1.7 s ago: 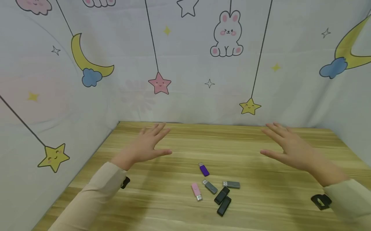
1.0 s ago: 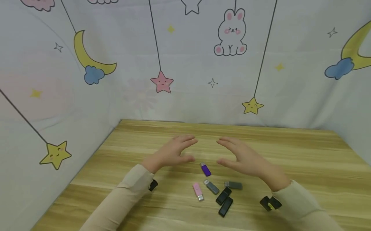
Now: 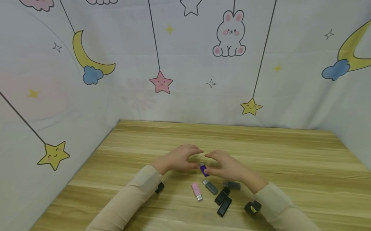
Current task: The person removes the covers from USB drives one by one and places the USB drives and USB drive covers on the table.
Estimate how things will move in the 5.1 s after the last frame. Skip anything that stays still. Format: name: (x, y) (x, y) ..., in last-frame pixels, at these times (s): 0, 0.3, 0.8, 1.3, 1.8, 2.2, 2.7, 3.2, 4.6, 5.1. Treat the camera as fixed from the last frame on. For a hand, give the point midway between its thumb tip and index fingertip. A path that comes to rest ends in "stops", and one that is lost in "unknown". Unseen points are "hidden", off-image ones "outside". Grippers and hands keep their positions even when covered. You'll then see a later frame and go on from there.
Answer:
purple USB drive: (204, 170) (204, 170) (204, 170) (204, 170) (205, 169) (206, 169) (206, 169) (208, 167) (211, 190) (212, 192)
clear USB cover: (202, 165) (202, 165) (202, 165) (202, 164) (201, 165) (201, 166) (202, 166) (202, 166) (206, 190) (207, 192)
left hand: (198, 158) (198, 160) (198, 163) (198, 165) (199, 166) (197, 167) (197, 168) (199, 167) (206, 190) (207, 193)
right hand: (202, 162) (201, 163) (201, 166) (200, 168) (201, 171) (201, 170) (202, 170) (203, 168) (204, 189) (206, 191)

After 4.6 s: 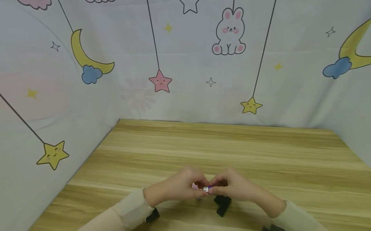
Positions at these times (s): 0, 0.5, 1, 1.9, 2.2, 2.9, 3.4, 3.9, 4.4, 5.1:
purple USB drive: (210, 189) (211, 192) (212, 193) (212, 193) (211, 192) (211, 193) (210, 190) (209, 178) (207, 156) (199, 135)
clear USB cover: (205, 189) (206, 192) (206, 193) (207, 192) (206, 191) (206, 192) (205, 190) (200, 179) (191, 159) (185, 140)
left hand: (205, 190) (206, 192) (205, 193) (204, 193) (205, 192) (205, 195) (204, 192) (197, 180) (189, 161) (182, 142)
right hand: (204, 189) (205, 191) (205, 192) (205, 191) (204, 190) (203, 191) (203, 189) (204, 176) (203, 155) (195, 133)

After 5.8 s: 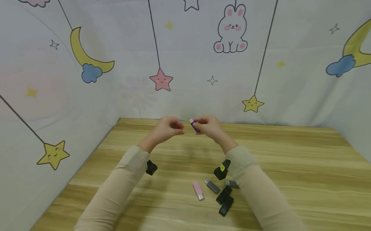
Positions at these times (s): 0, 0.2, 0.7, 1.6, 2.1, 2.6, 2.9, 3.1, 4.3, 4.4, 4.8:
purple USB drive: (195, 126) (194, 128) (191, 133) (189, 142) (188, 144) stops
clear USB cover: (184, 130) (181, 128) (179, 131) (179, 139) (179, 140) (179, 142) stops
left hand: (181, 130) (178, 129) (177, 130) (176, 139) (177, 142) (176, 142) (176, 142) (176, 142) (180, 134) (182, 135) (193, 144)
right hand: (190, 123) (189, 124) (186, 129) (184, 139) (184, 142) (184, 144) (184, 144) (184, 144) (191, 132) (195, 133) (214, 144)

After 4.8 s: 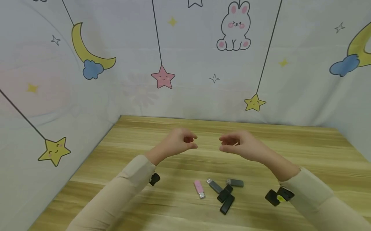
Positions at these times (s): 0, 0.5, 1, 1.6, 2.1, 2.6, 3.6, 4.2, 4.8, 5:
gray USB drive: (236, 183) (236, 183) (236, 183) (236, 183) (236, 183) (235, 183) (234, 182) (233, 180) (233, 175) (232, 178)
clear USB cover: (228, 182) (228, 182) (228, 182) (228, 182) (228, 182) (228, 182) (229, 181) (229, 179) (227, 174) (225, 176)
left hand: (195, 142) (212, 156) (225, 170) (227, 174) (227, 176) (225, 178) (224, 180) (223, 180) stops
right hand: (216, 143) (235, 159) (237, 168) (234, 173) (232, 177) (230, 179) (228, 181) (228, 180) (225, 175) (223, 177)

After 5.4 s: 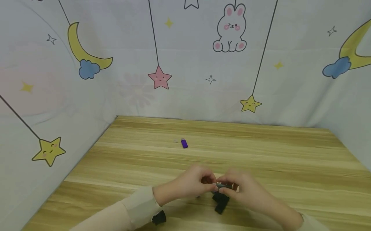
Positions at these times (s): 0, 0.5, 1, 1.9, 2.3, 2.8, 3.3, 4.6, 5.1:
gray USB drive: (224, 186) (222, 196) (221, 202) (221, 197) (223, 184) (224, 159) (223, 142) (216, 129) (213, 133)
clear USB cover: (216, 185) (214, 195) (213, 201) (210, 196) (204, 180) (200, 157) (198, 137) (201, 126) (201, 131)
left hand: (213, 187) (212, 196) (212, 201) (207, 195) (201, 181) (198, 158) (195, 138) (199, 126) (198, 131)
right hand: (212, 186) (209, 195) (210, 202) (211, 196) (214, 183) (218, 159) (218, 142) (210, 125) (207, 129)

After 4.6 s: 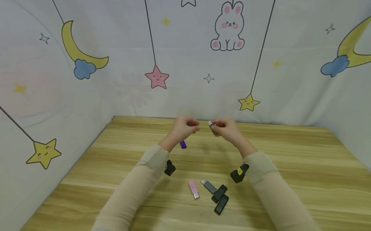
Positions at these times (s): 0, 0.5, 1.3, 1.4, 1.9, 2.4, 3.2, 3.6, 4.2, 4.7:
gray USB drive: (214, 128) (211, 133) (209, 140) stops
clear USB cover: (199, 126) (199, 131) (199, 138) (199, 138) (199, 139) stops
left hand: (197, 126) (197, 131) (196, 137) (196, 138) (197, 140) (197, 139) (197, 139) (197, 137) (198, 129) (198, 130)
right hand: (208, 125) (205, 128) (204, 137) (204, 137) (204, 139) (203, 139) (203, 140) (204, 139) (208, 131) (209, 138)

